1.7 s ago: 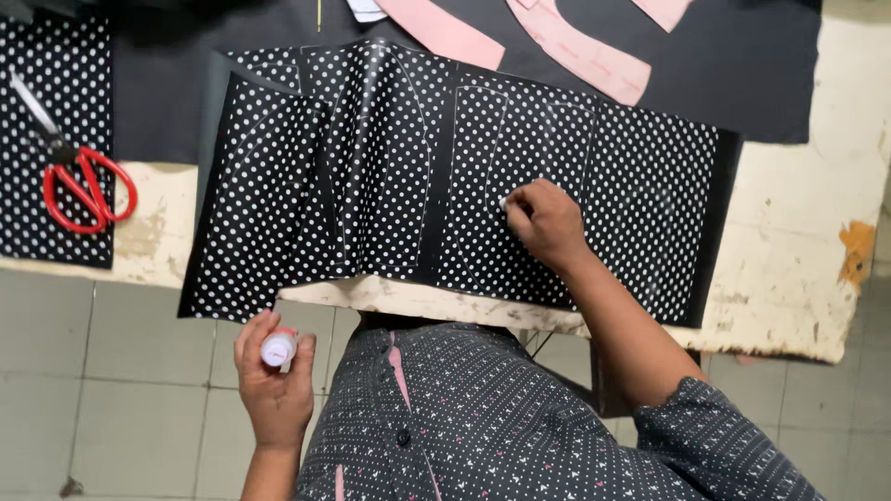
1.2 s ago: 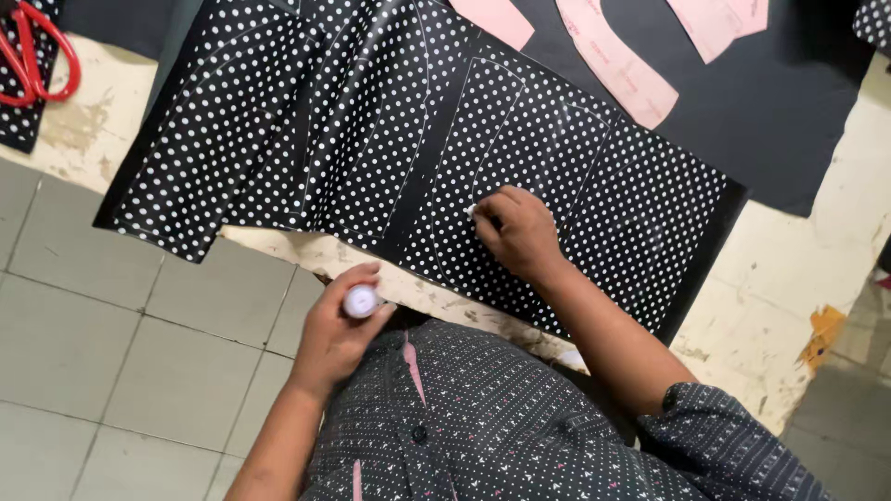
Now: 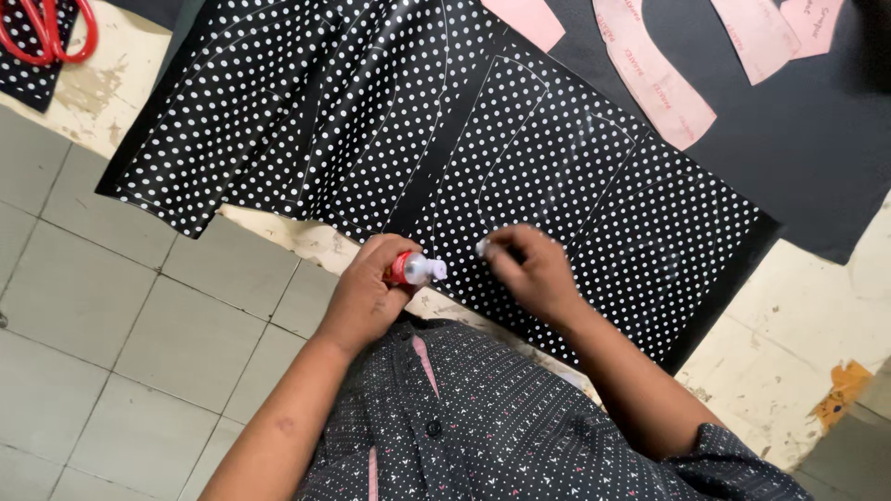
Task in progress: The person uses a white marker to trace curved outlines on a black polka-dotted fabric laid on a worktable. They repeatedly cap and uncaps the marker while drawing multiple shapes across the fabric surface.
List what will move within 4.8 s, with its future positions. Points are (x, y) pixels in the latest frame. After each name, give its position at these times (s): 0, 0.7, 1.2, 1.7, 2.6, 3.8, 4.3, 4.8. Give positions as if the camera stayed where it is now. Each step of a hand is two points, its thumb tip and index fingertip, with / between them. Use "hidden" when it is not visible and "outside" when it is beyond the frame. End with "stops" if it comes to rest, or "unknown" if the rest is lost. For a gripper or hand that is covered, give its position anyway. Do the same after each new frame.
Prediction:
small white cloth wad: (483, 248) (489, 213) (480, 207) (489, 198) (505, 203) (505, 197) (485, 193) (484, 200)
right hand: (489, 251)/(488, 249) (495, 214)/(499, 215) (486, 212)/(490, 212) (495, 203)/(497, 202) (513, 209)/(516, 206) (514, 202)/(517, 200) (493, 200)/(493, 200) (489, 205)/(493, 205)

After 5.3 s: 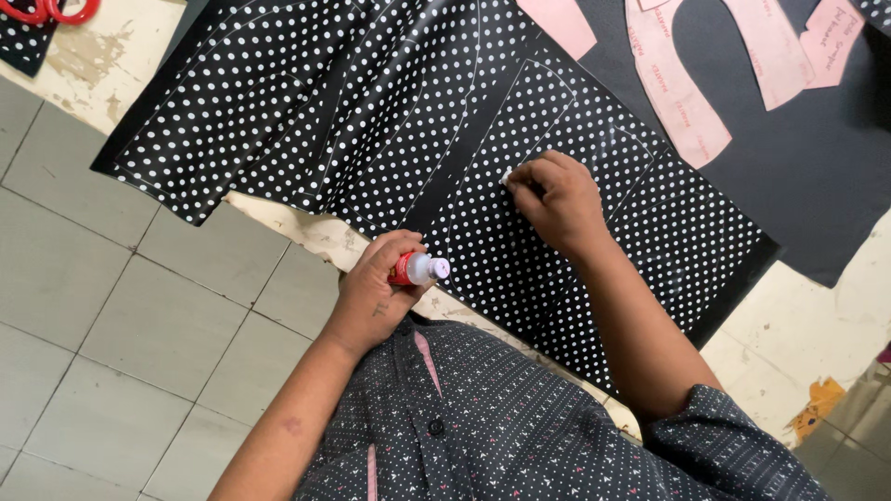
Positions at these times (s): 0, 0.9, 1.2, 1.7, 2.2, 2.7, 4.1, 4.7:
small clear bottle with red label and lilac cap: (414, 269) (415, 267) (423, 261) (423, 258) (401, 254) (403, 258) stops
small white cloth wad: (507, 178) (521, 198) (468, 259) (463, 266) (519, 175) (507, 171) (504, 207) hidden
left hand: (433, 284)/(422, 247) (432, 286)/(420, 252) (428, 283)/(423, 242) (410, 264)/(430, 231) (421, 270)/(407, 236) (418, 276)/(408, 238) stops
right hand: (513, 185)/(515, 182) (530, 196)/(525, 195) (484, 261)/(477, 251) (464, 272)/(454, 260) (523, 175)/(525, 170) (513, 174)/(513, 173) (514, 207)/(516, 205) (504, 260)/(509, 260)

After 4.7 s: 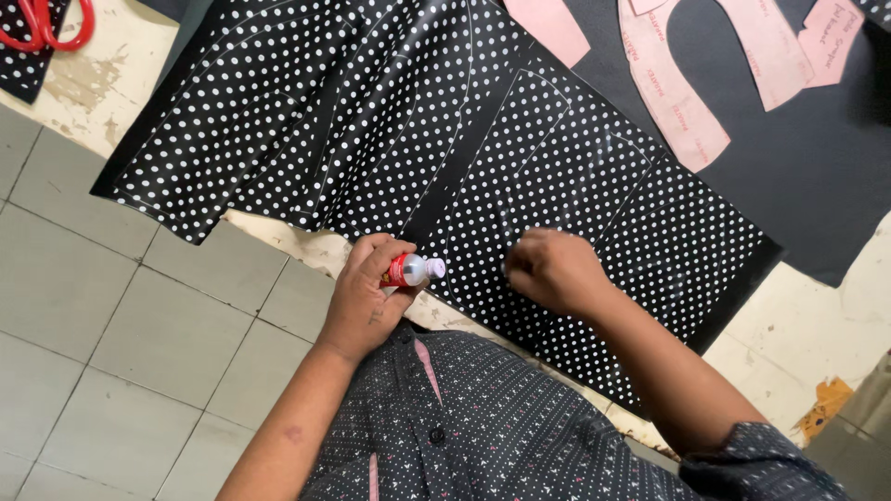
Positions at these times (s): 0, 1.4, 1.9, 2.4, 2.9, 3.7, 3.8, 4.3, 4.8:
small white cloth wad: hidden (520, 166) (523, 169) (538, 153) (531, 150) (534, 145) (537, 155) (541, 155) (545, 145)
right hand: (509, 266)/(514, 266) (522, 166)/(529, 165) (524, 166)/(531, 166) (541, 154)/(550, 153) (535, 151)/(544, 154) (538, 146)/(547, 149) (541, 151)/(548, 152) (547, 147)/(554, 149) (549, 141)/(555, 142)

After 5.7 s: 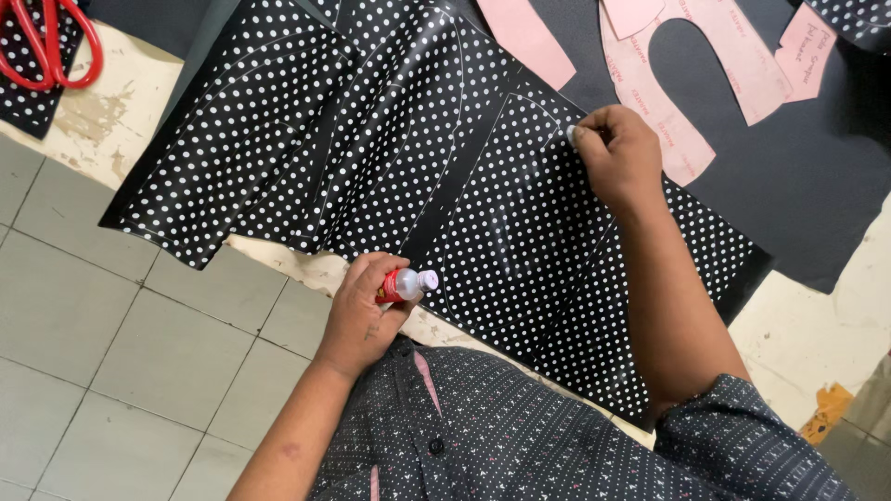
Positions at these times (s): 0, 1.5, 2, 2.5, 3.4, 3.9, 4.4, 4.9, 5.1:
small clear bottle with red label and lilac cap: (404, 285) (404, 285) (405, 285) (405, 281) (314, 226) (232, 168) (217, 142) (285, 196) (318, 221)
small white cloth wad: (572, 135) (558, 136) (560, 138) (557, 194) (553, 287) (621, 319) (454, 256) (421, 240) (381, 243)
left hand: (415, 301)/(406, 266) (417, 299)/(405, 265) (416, 300)/(407, 266) (419, 295)/(409, 263) (334, 255)/(338, 219) (250, 193)/(252, 161) (233, 166)/(234, 134) (294, 221)/(301, 182) (320, 238)/(334, 202)
right hand: (573, 135)/(579, 135) (565, 131)/(568, 131) (563, 134)/(568, 133) (567, 130)/(571, 128) (563, 291)/(559, 289) (636, 317)/(636, 313) (471, 255)/(464, 251) (429, 237)/(428, 234) (391, 255)/(392, 238)

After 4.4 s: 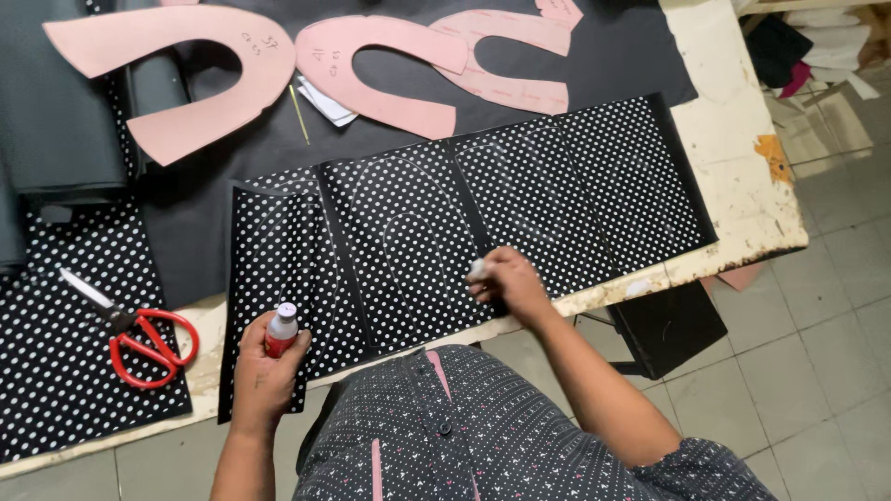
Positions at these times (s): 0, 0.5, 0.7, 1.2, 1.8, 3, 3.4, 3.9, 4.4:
small clear bottle with red label and lilac cap: (281, 330) (359, 315) (398, 303) (409, 308) (368, 304) stops
small white cloth wad: (477, 269) (453, 272) (438, 285) (447, 296) (449, 279) (457, 313) (452, 316) (448, 318) (424, 315)
left hand: (304, 334)/(287, 316) (376, 325)/(361, 297) (405, 312)/(397, 282) (407, 321)/(397, 287) (394, 303)/(362, 285) (450, 326)/(452, 340) (454, 337)/(453, 327) (454, 336)/(440, 320) (417, 321)/(419, 323)
right hand: (487, 258)/(481, 261) (457, 265)/(454, 265) (450, 286)/(442, 277) (458, 308)/(440, 293) (458, 281)/(452, 280) (482, 296)/(473, 282) (468, 312)/(453, 312) (464, 313)/(456, 322) (456, 316)/(441, 294)

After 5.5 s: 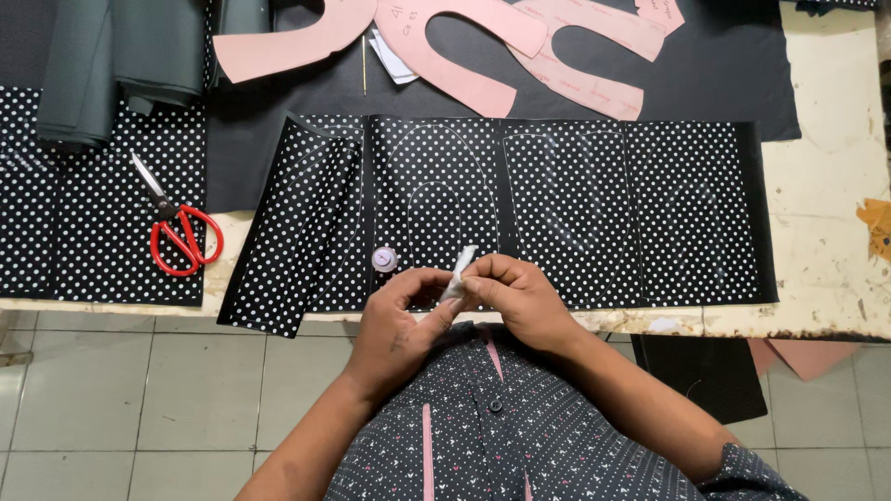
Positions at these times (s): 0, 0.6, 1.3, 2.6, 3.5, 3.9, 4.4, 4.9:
small clear bottle with red label and lilac cap: (386, 262) (386, 262) (386, 262) (445, 280) (387, 265) (336, 253) (344, 256) (346, 255)
small white cloth wad: (458, 274) (451, 276) (444, 303) (484, 283) (433, 289) (500, 282) (468, 284) (468, 286)
left hand: (453, 303)/(452, 289) (449, 298)/(440, 271) (442, 301)/(444, 300) (439, 296)/(446, 257) (383, 276)/(403, 255) (361, 253)/(336, 231) stops
right hand: (471, 278)/(460, 284) (467, 295)/(453, 283) (458, 306)/(450, 302) (493, 292)/(490, 286) (436, 288)/(429, 285) (505, 283)/(500, 280) (471, 290)/(473, 286) (473, 293)/(474, 288)

